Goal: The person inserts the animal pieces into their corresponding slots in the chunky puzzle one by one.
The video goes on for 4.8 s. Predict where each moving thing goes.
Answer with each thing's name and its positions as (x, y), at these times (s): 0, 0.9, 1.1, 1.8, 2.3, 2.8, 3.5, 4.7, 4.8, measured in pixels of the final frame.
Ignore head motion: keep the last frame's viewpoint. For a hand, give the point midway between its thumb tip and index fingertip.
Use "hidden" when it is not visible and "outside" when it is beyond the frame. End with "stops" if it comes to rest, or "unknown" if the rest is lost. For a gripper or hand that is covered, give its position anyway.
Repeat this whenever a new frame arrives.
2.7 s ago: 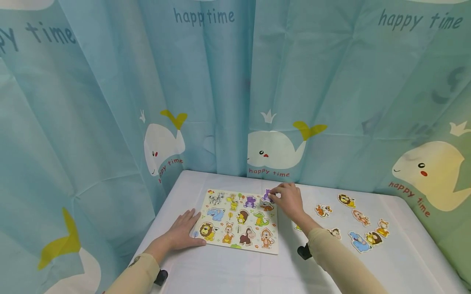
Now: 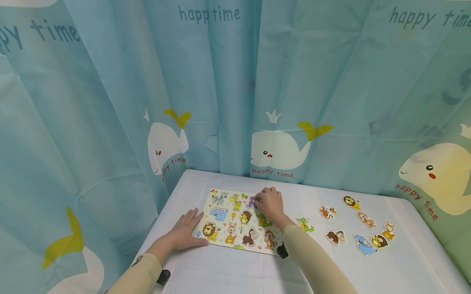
right hand: (254, 202) (253, 202) (253, 202) (253, 202) (254, 202) (266, 188) (285, 192) (333, 209) (333, 211)

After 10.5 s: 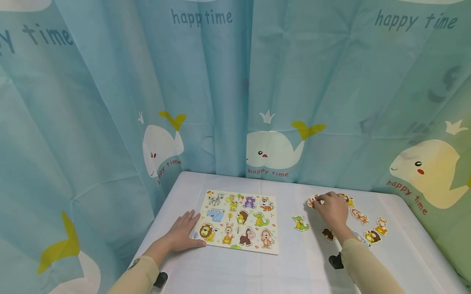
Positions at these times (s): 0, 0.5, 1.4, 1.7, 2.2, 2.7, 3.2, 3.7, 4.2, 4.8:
orange fox puzzle piece: (313, 202) (304, 199) (285, 198) (279, 199) (272, 200) (269, 201) (267, 203) stops
right hand: (317, 203) (305, 201) (285, 200) (280, 200) (273, 201) (270, 201) (268, 203) stops

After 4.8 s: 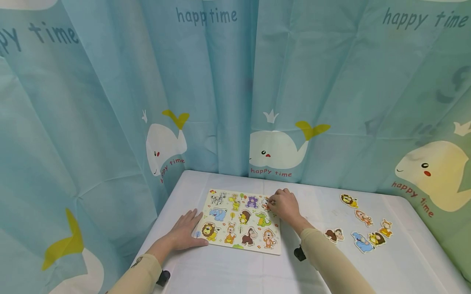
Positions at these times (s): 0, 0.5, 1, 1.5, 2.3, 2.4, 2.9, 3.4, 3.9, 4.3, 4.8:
right hand: (269, 205) (269, 205) (269, 205) (269, 205) (269, 205) (269, 205) (270, 205) (286, 199) (314, 203) (342, 210) (362, 225)

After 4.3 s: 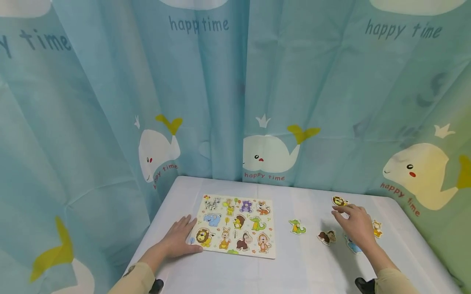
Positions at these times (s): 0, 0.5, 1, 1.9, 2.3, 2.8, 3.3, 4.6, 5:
blue elephant puzzle piece: (352, 244) (352, 244) (352, 244) (352, 243) (351, 242) (351, 242) (351, 242) (351, 242) (346, 234)
right hand: (334, 211) (354, 225) (357, 232) (356, 242) (356, 242) (356, 243) (356, 243) (355, 242) (351, 235)

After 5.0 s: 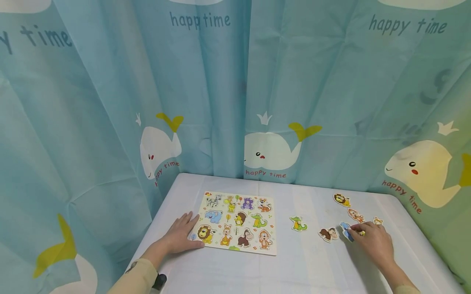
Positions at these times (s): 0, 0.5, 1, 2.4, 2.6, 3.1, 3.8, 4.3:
blue elephant puzzle piece: (347, 231) (321, 217) (291, 211) (230, 211) (225, 212) (216, 214) (212, 216) (211, 217)
right hand: (352, 232) (323, 220) (292, 211) (231, 211) (226, 212) (219, 213) (213, 215) (213, 215)

